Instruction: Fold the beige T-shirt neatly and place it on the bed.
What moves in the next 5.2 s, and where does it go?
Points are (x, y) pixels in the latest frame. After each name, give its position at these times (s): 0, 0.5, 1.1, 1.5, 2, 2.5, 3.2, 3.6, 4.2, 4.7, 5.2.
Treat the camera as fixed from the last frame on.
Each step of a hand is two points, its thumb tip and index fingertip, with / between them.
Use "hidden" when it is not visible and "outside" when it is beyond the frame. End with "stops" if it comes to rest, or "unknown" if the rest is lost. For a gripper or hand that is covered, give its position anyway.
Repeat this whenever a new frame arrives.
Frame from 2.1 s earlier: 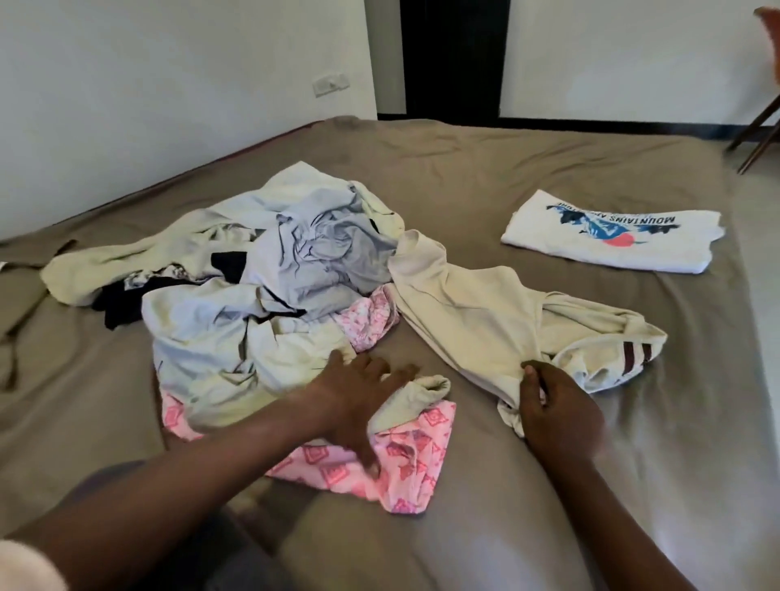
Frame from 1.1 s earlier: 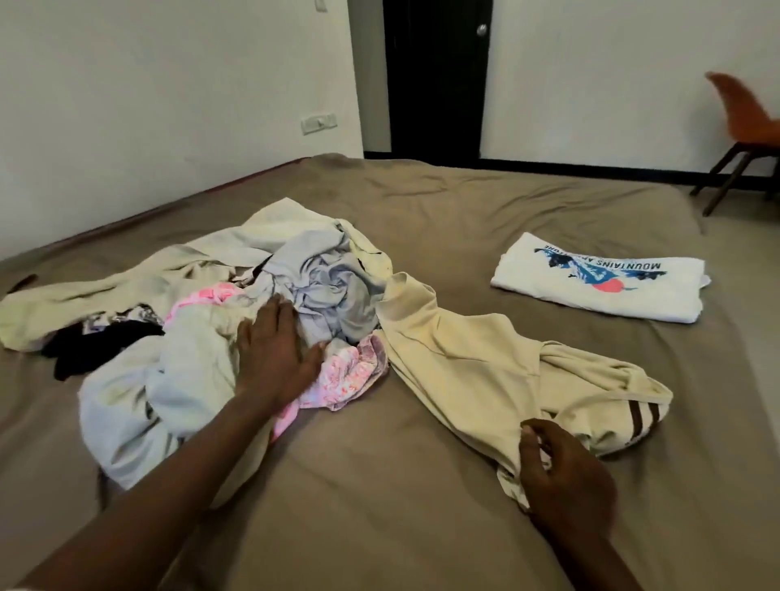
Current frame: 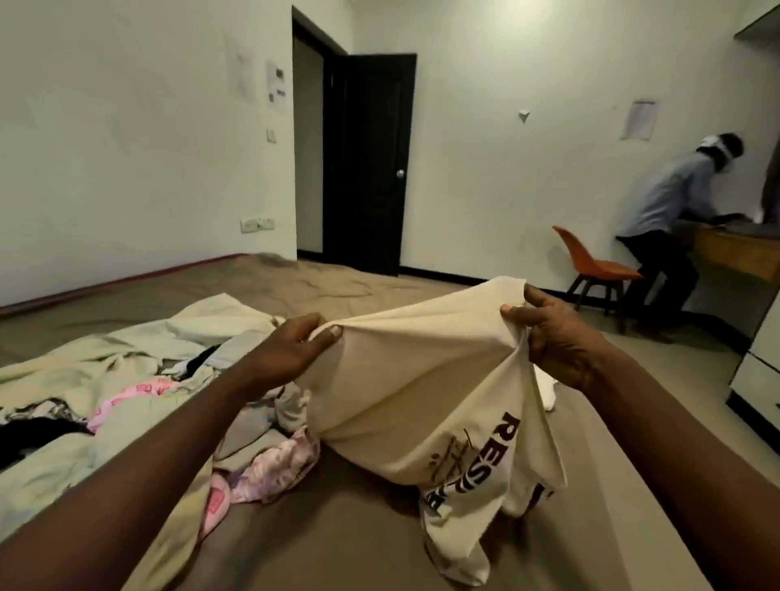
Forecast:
beige T-shirt: (433, 396) (538, 314) (402, 514) (396, 580) (371, 545) (436, 437) (448, 336) (434, 484) (419, 516) (389, 512) (380, 503)
left hand: (338, 330)/(326, 348) (337, 54)/(345, 68) (312, 351)/(305, 348) (269, 419)/(278, 419) (258, 410)/(268, 401) (343, 298)/(351, 296) (310, 301)/(316, 306) (288, 513)/(263, 545) (325, 482)/(299, 475) (315, 465)/(287, 490) (314, 470)/(295, 483)
right hand: (501, 315)/(494, 289) (627, 85)/(629, 109) (489, 382)/(491, 376) (478, 493)/(468, 473) (397, 446)/(401, 440) (522, 327)/(514, 331) (537, 338)/(545, 347) outside (405, 464)/(416, 474) (339, 415)/(357, 409) (355, 353)/(351, 341)

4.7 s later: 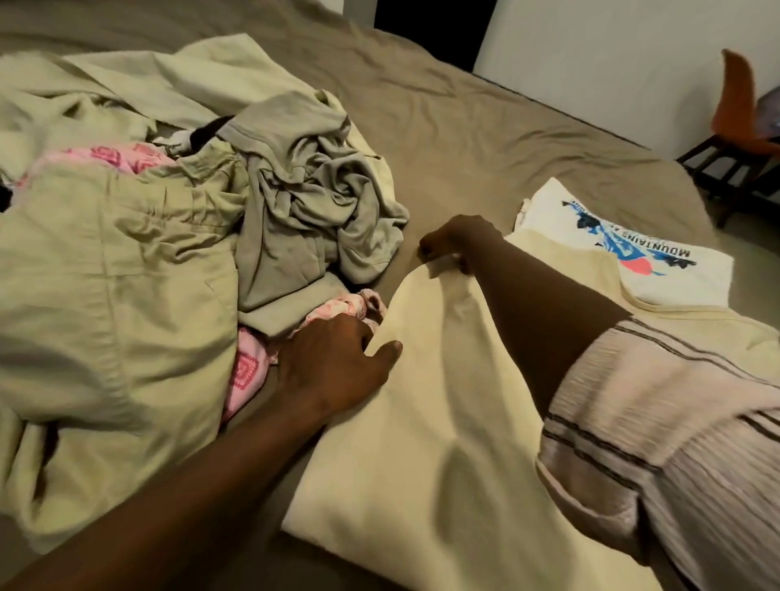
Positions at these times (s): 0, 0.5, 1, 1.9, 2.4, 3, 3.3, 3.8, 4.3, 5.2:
beige T-shirt: (487, 414) (487, 410) (553, 421) (655, 480) (622, 391) (611, 379) (606, 369) (531, 363) (539, 362) (596, 384)
left hand: (399, 339)/(351, 360) (396, 345)/(364, 354) (380, 338)/(371, 321) (336, 523)/(316, 458) (380, 306)/(392, 318) (419, 337)/(407, 287) (411, 306)/(401, 260) (435, 207)/(446, 176) (432, 193)/(437, 190) (422, 302)/(404, 298)
right hand: (418, 261)/(444, 257) (476, 171)/(473, 147) (418, 290)/(427, 259) outside (685, 391)/(685, 368) (651, 387)/(657, 371) (620, 388)/(624, 384) (584, 250)/(589, 246) (622, 264)/(619, 257) (635, 375)/(626, 352)

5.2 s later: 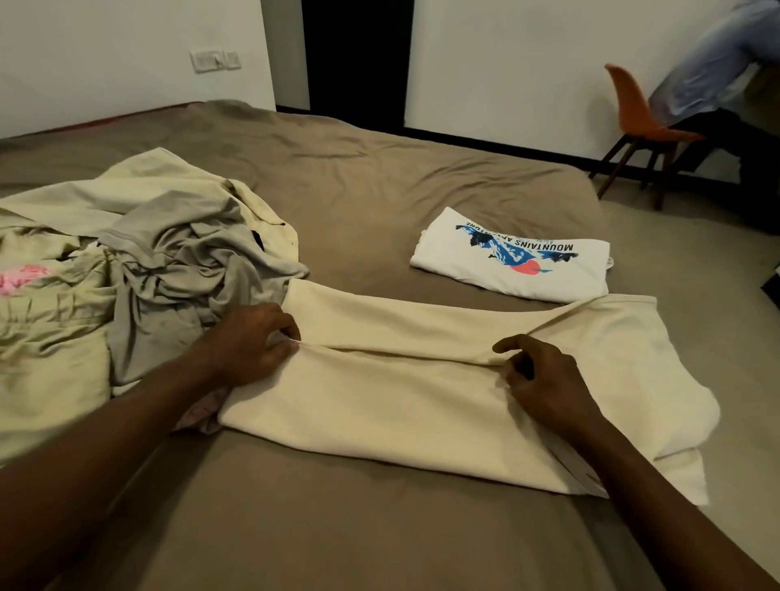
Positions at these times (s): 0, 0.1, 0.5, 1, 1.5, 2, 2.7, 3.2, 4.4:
beige T-shirt: (469, 384) (465, 385) (458, 376) (477, 385) (517, 401) (508, 388) (494, 391) (490, 377) (444, 379)
left hand: (296, 345)/(291, 345) (296, 331)/(292, 333) (291, 340)/(294, 330) (573, 469)/(571, 437) (577, 456)/(578, 431) (586, 423)/(592, 432) (606, 484)/(608, 461) (610, 355)/(600, 332) (529, 352)/(537, 332)
right hand: (509, 368)/(495, 349) (502, 369)/(492, 349) (493, 355)/(489, 343) (706, 512)/(706, 464) outside (734, 450)/(723, 471) (706, 478)/(692, 491) (703, 376)/(699, 365) (708, 339)/(726, 326)

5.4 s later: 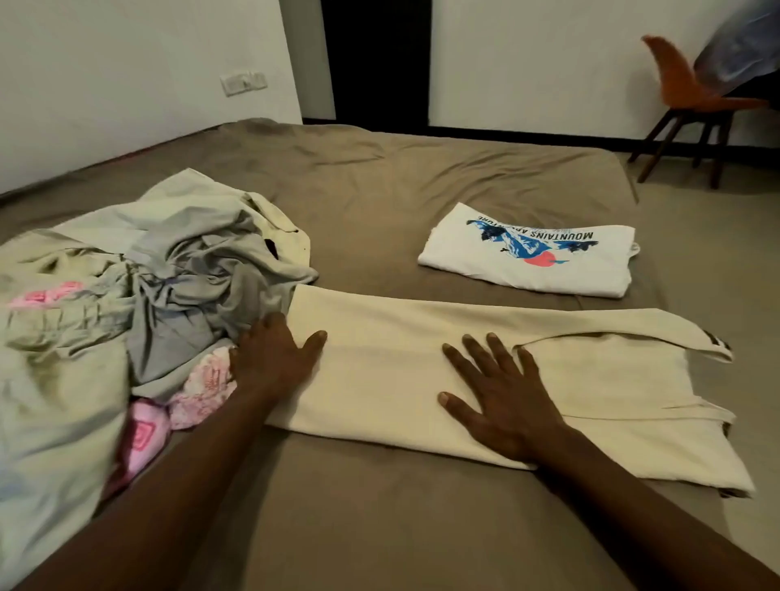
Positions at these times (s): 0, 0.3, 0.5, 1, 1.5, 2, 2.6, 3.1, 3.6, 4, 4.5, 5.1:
beige T-shirt: (487, 378) (479, 379) (490, 381) (548, 388) (549, 390) (546, 390) (509, 394) (574, 405) (561, 405) (551, 396) (638, 405) (624, 406)
left hand: (321, 337)/(281, 333) (314, 343)/(301, 340) (325, 327)/(314, 312) (482, 382)/(462, 324) (454, 413)/(451, 394) (391, 371)/(353, 364) (309, 379)/(318, 364) (499, 362)/(485, 370) (432, 399)/(394, 407) (444, 391)/(436, 385) (723, 382)/(680, 373) (580, 310)/(555, 278)
right hand: (446, 393)/(448, 343) (446, 393)/(450, 343) (452, 390)/(454, 344) (488, 378)/(489, 348) (495, 393)/(491, 369) (472, 405)/(478, 401) (414, 460)/(409, 404) (537, 359)/(505, 380) (521, 437)/(505, 383) (664, 417)/(711, 413) (767, 409)/(738, 435) (685, 430)/(707, 441)

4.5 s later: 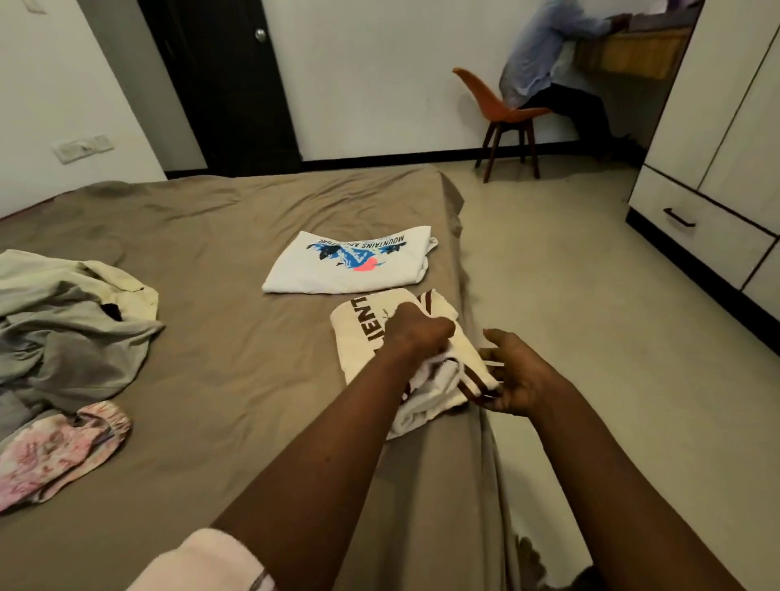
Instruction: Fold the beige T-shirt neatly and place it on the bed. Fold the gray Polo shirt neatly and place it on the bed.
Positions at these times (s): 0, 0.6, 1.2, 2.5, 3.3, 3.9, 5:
beige T-shirt: (408, 359) (407, 363) (428, 363) (274, 439) (256, 413) (348, 242) (350, 254)
left hand: (449, 326)/(433, 328) (365, 299)/(348, 280) (441, 308)/(423, 286) (186, 400)/(171, 411) (163, 422)/(167, 420) (300, 245)/(293, 244) outside
right hand: (480, 336)/(469, 360) (438, 367)/(460, 371) (472, 374)/(474, 378) (340, 358)/(358, 372) (300, 366)/(314, 351) (385, 235)/(398, 234) outside

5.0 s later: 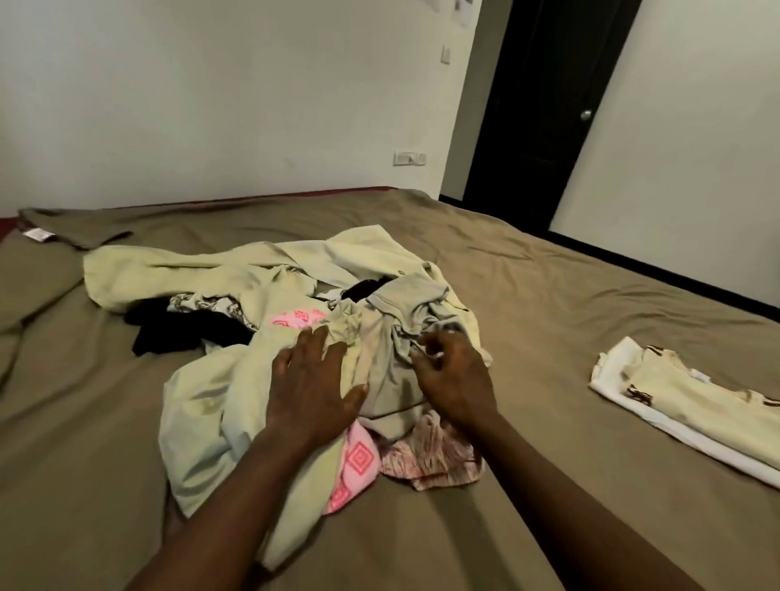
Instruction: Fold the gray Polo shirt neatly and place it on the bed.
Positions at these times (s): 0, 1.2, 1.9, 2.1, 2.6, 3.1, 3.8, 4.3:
gray polo shirt: (408, 341) (510, 542) (523, 556) (551, 493) (688, 402) (630, 358) outside (506, 577)
left hand: (364, 386)/(344, 341) (440, 448)/(439, 456) (500, 450)/(501, 423) (570, 373)/(548, 384) outside/(739, 430) (595, 321)/(587, 282) outside outside/(521, 578)
right hand: (412, 352)/(422, 337) (480, 485)/(479, 484) (526, 433)/(510, 434) (635, 374)/(634, 403) unknown

